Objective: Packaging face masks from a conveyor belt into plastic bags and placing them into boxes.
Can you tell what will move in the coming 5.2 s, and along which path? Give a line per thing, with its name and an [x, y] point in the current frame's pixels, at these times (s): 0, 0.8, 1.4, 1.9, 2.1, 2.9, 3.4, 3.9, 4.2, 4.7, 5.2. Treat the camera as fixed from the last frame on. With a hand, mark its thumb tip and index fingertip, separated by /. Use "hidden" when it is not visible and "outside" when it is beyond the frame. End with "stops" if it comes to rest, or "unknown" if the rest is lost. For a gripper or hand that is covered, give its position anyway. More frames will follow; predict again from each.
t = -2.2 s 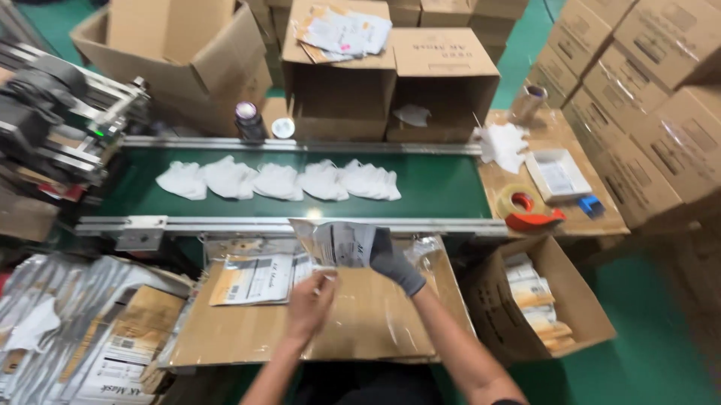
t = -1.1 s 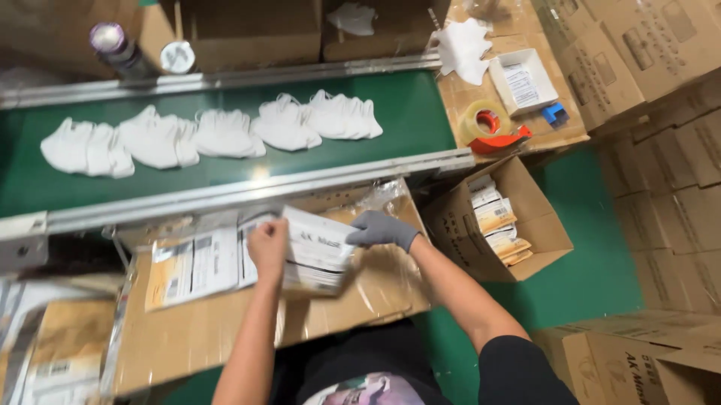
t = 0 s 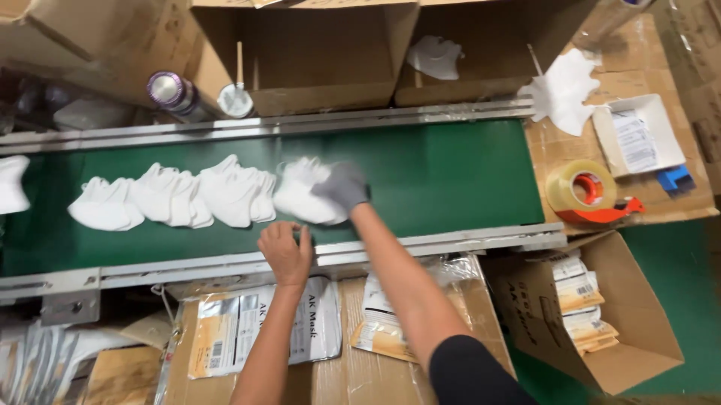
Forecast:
AK Mask plastic bag: [230, 334] [230, 334] [230, 334] [234, 335] [225, 338] [273, 288] [313, 330] [323, 372] [338, 363] [403, 351] [403, 351]
stack of white face masks: [309, 191] [273, 221] [265, 249] [288, 275] [274, 319] outside hidden hidden hidden hidden hidden
stack of white face masks: hidden [230, 228] [230, 228] [230, 228] [230, 228] [230, 228] [230, 228] [230, 228] [230, 228] [230, 228] [290, 175]
left hand: [307, 228]/[300, 228] [280, 235]/[258, 205] [286, 243]/[271, 217] [267, 325]/[265, 323] [263, 323]/[256, 320] [314, 355]/[305, 350] [328, 377]/[326, 369] [303, 367]/[301, 362] [339, 384]/[331, 380] [315, 339]/[307, 326] [325, 212]/[311, 196]
right hand: [312, 192]/[330, 181] [286, 226]/[284, 177] [290, 246]/[283, 206] [309, 252]/[318, 230] [306, 277]/[306, 254] [315, 321]/[316, 315] [336, 355]/[326, 333] [331, 391]/[338, 370] [336, 377]/[349, 363] [404, 313]/[416, 295] [304, 169]/[323, 165]

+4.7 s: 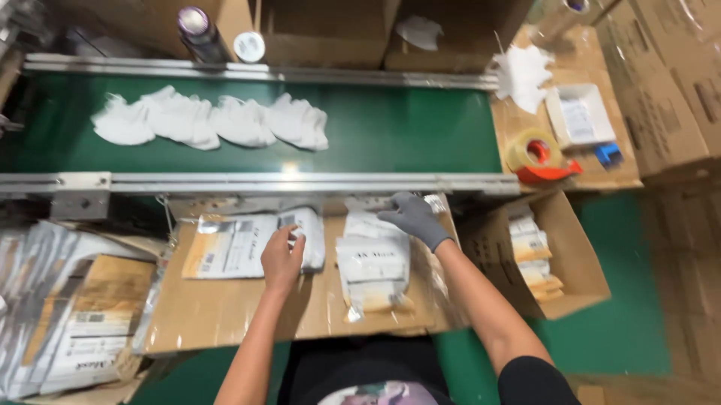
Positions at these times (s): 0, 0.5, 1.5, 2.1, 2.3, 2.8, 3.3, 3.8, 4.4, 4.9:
AK Mask plastic bag: [229, 247] [229, 247] [229, 247] [229, 247] [229, 247] [229, 247] [229, 253] [228, 245] [267, 222] [257, 190]
stack of white face masks: [299, 121] [293, 114] [300, 83] [251, 99] [285, 132] [276, 143] [294, 155] [260, 216] [286, 222] [289, 232]
left hand: [302, 237]/[296, 228] [316, 142]/[306, 126] [299, 107]/[291, 98] [259, 124]/[254, 117] [286, 154]/[270, 133] [285, 163]/[273, 135] [264, 250]/[254, 252] [269, 231]/[262, 225] [292, 216]/[288, 216] [276, 220]/[275, 205]
right hand: [378, 221]/[389, 212] [300, 114]/[316, 115] [311, 93]/[312, 86] [290, 101]/[291, 74] [299, 145]/[285, 116] [285, 157]/[281, 126] [302, 167]/[311, 151] [278, 212]/[274, 209] [294, 243]/[302, 226] [297, 225]/[290, 215]

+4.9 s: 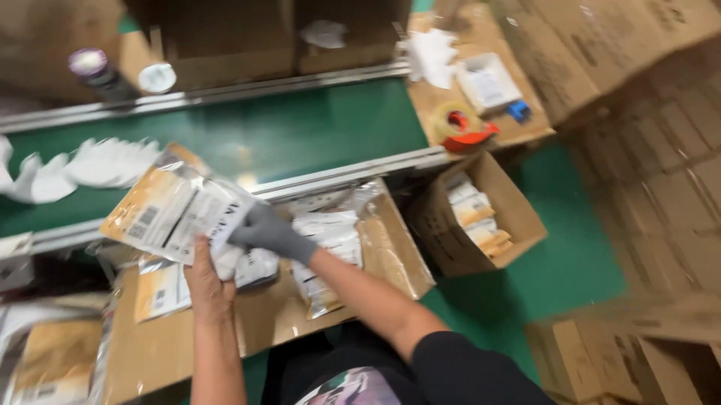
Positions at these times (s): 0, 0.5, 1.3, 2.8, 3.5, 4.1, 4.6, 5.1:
AK Mask plastic bag: [180, 210] [232, 228] [274, 248] hidden hidden hidden hidden hidden
loose bunch of white face masks: [431, 56] [431, 56] [431, 56] [431, 56] [427, 58] [426, 68] [421, 65] [419, 66]
left hand: [204, 234]/[202, 221] [233, 238]/[217, 227] [261, 216]/[256, 221] [347, 159]/[344, 158] [412, 93]/[413, 88] [421, 116]/[421, 102] [420, 108]/[415, 91] [419, 111]/[414, 95]
right hand: [230, 235]/[222, 227] [260, 232]/[254, 227] [275, 232]/[272, 230] [420, 112]/[424, 108] [464, 78]/[466, 74] [425, 87]/[427, 79] [424, 76]/[430, 69] [411, 89]/[415, 79]

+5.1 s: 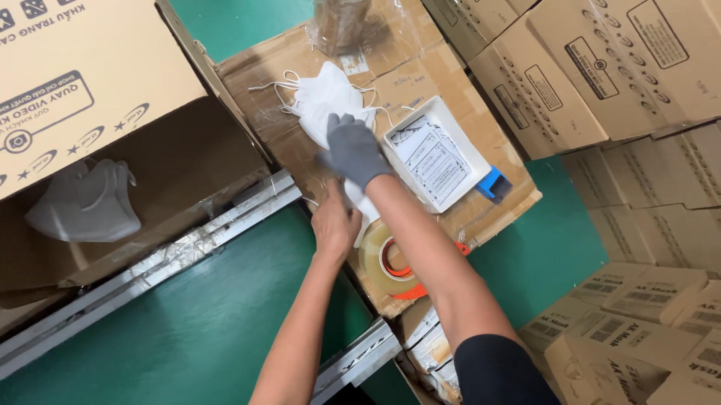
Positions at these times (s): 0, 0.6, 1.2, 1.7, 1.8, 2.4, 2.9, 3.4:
loose bunch of white face masks: [332, 113] [327, 64] [312, 84] [318, 99] [329, 97] [594, 283] [587, 289] [572, 256]
left hand: [353, 210]/[338, 180] [350, 214]/[340, 176] [318, 111]/[270, 93] [325, 132]/[321, 116] [334, 138]/[310, 121] [424, 286]/[428, 280] [384, 266]/[383, 262] [435, 259]/[433, 257]
right hand: [330, 144]/[331, 122] [350, 77]/[351, 49] [373, 81]/[380, 72] [321, 106]/[348, 94] [331, 103]/[335, 91] [590, 293]/[594, 271] [578, 304]/[575, 283] [562, 262]/[558, 249]

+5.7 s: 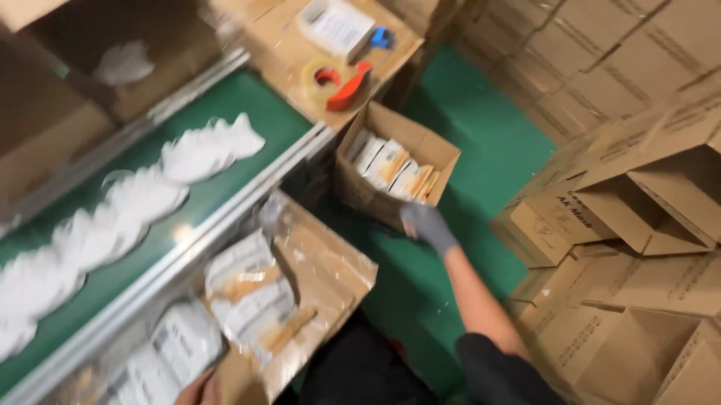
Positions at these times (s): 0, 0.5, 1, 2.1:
stack of white face masks: [211, 150] [211, 150] [211, 150] [172, 157]
right hand: [404, 215]/[406, 225] [376, 74]/[376, 82] [344, 68]/[349, 68] [184, 151]/[189, 133]

